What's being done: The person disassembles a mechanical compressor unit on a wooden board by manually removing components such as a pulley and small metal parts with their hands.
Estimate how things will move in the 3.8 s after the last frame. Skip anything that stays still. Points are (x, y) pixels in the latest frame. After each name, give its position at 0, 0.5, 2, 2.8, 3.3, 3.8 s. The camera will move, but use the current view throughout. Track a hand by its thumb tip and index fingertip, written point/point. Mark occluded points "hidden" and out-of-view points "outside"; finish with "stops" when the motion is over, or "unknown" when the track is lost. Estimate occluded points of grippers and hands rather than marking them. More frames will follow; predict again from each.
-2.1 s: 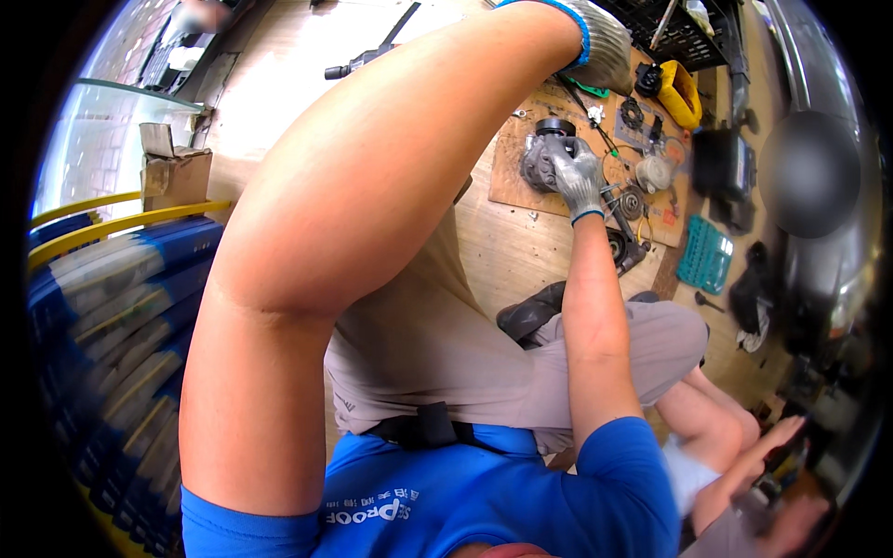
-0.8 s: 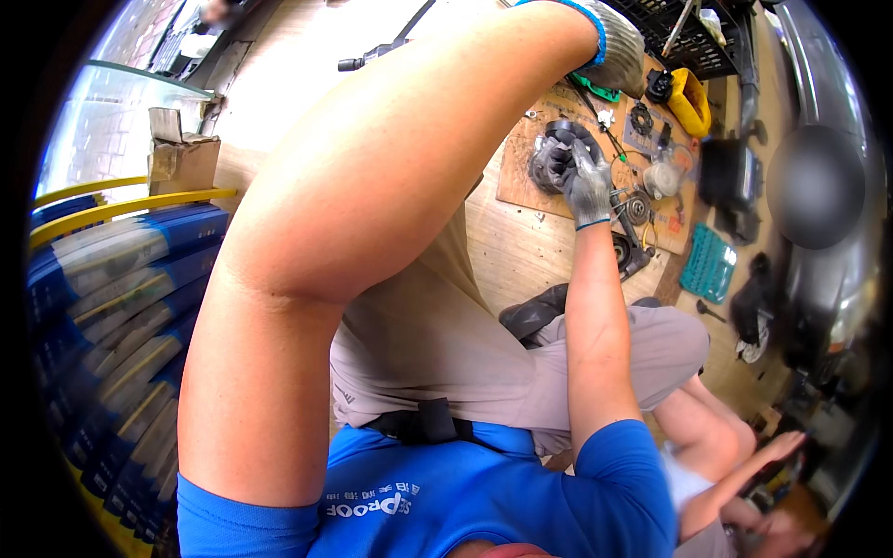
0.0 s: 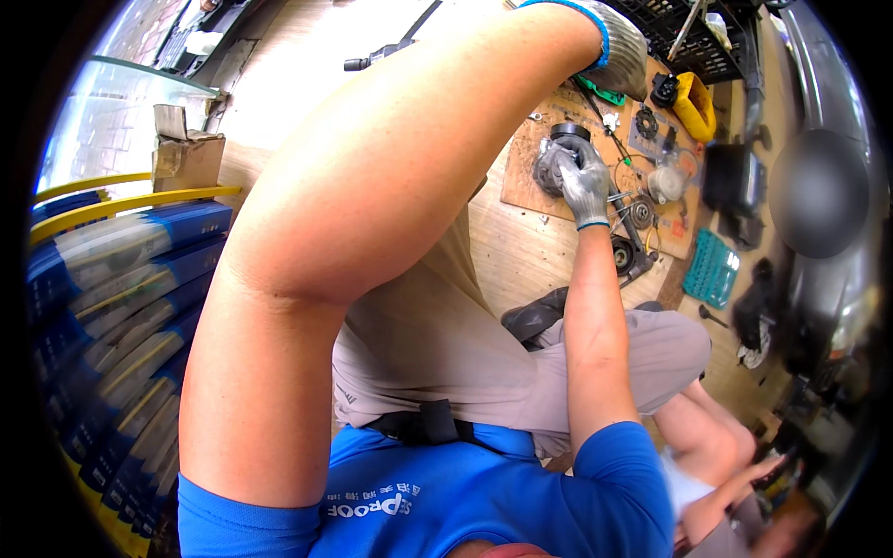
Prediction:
right hand: (562, 151)/(564, 139) (578, 139)/(574, 130) (573, 152)/(572, 140) (597, 135)/(598, 134) (551, 141)/(569, 151) (548, 146)/(567, 151)

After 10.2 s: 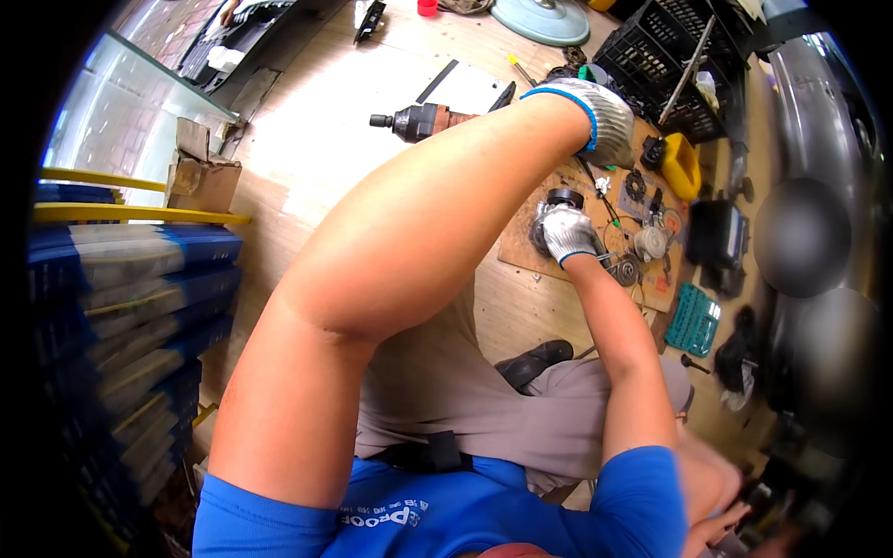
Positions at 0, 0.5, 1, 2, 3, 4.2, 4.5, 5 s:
left hand: (627, 162)/(600, 142) (624, 154)/(592, 132) (632, 159)/(604, 134) (622, 158)/(589, 136) (626, 156)/(603, 136) (651, 190)/(623, 159) (637, 184)/(619, 162) (625, 174)/(609, 158)
right hand: (544, 207)/(557, 219) (541, 206)/(555, 217) (551, 207)/(559, 216) (541, 206)/(556, 215) (579, 220)/(582, 217) (638, 275)/(632, 271) (607, 292)/(603, 289) (585, 276)/(582, 278)

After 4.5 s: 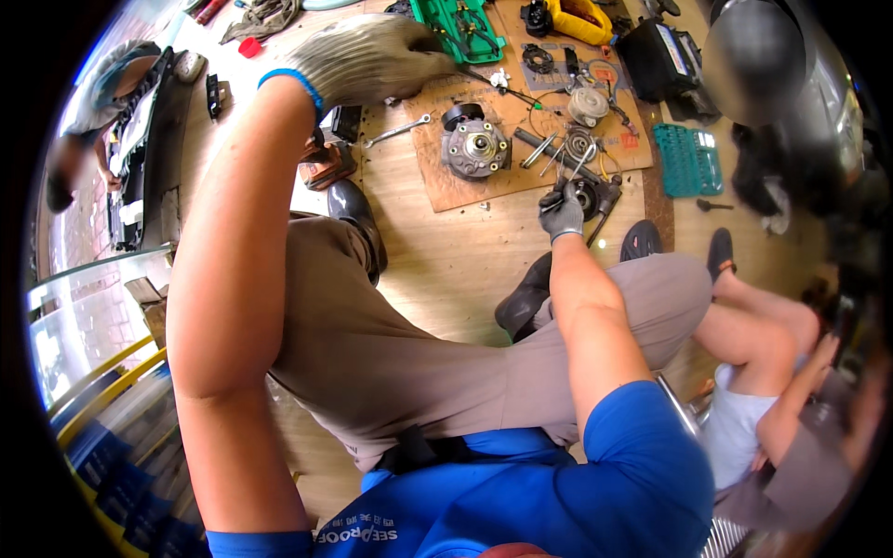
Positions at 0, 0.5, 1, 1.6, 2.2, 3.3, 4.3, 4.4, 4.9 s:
left hand: (445, 62)/(426, 55) (429, 63)/(418, 59) (424, 67)/(429, 63) (418, 54)/(393, 72) (394, 51)/(365, 80) (399, 63)/(393, 61) (363, 79)/(392, 65) (360, 78)/(393, 65) (356, 82)/(394, 65)
right hand: (570, 180)/(564, 179) (543, 176)/(539, 180) (544, 177)/(542, 182) (549, 125)/(554, 129) (486, 156)/(488, 148) (464, 159)/(466, 153) (462, 159)/(465, 147) stops

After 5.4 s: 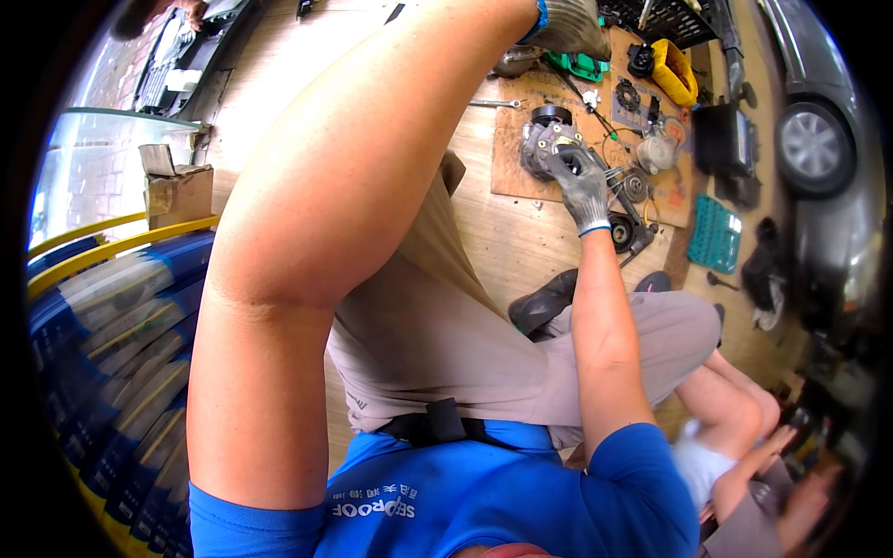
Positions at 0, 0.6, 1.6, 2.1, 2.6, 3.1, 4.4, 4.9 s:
grey metal compressor unit: (551, 145) (554, 144) (563, 146) (562, 144) (561, 144) (566, 146) (580, 150) (577, 147)
left hand: (525, 42)/(557, 44) (590, 50)/(568, 46) (531, 48)/(583, 50) (568, 56)/(573, 40) (607, 52)/(567, 41) (588, 47)/(563, 40) (544, 26)/(569, 41) (559, 35)/(553, 28)
right hand: (553, 158)/(557, 154) (554, 163)/(553, 151) (568, 152)/(564, 144) (554, 160)/(555, 148) (585, 148)/(572, 139) (557, 154)/(560, 145) (548, 166)/(546, 168) (544, 157)/(550, 164)

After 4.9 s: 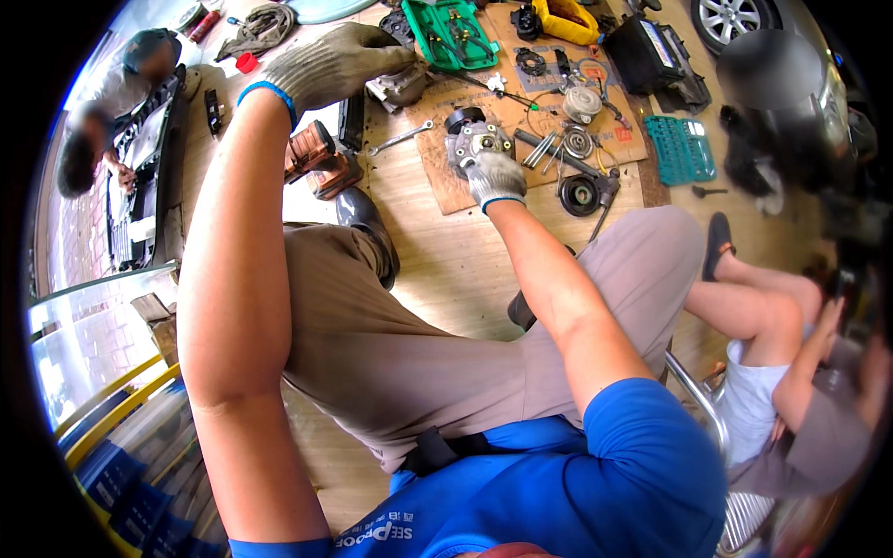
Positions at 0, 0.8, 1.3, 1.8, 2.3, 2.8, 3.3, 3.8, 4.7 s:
left hand: (397, 60)/(396, 54) (412, 56)/(407, 54) (429, 56)/(405, 49) (413, 62)/(399, 52) (406, 55)/(386, 55) (399, 60)/(385, 60) (401, 63)/(393, 59) (400, 61)/(388, 58) (407, 58)/(385, 53)

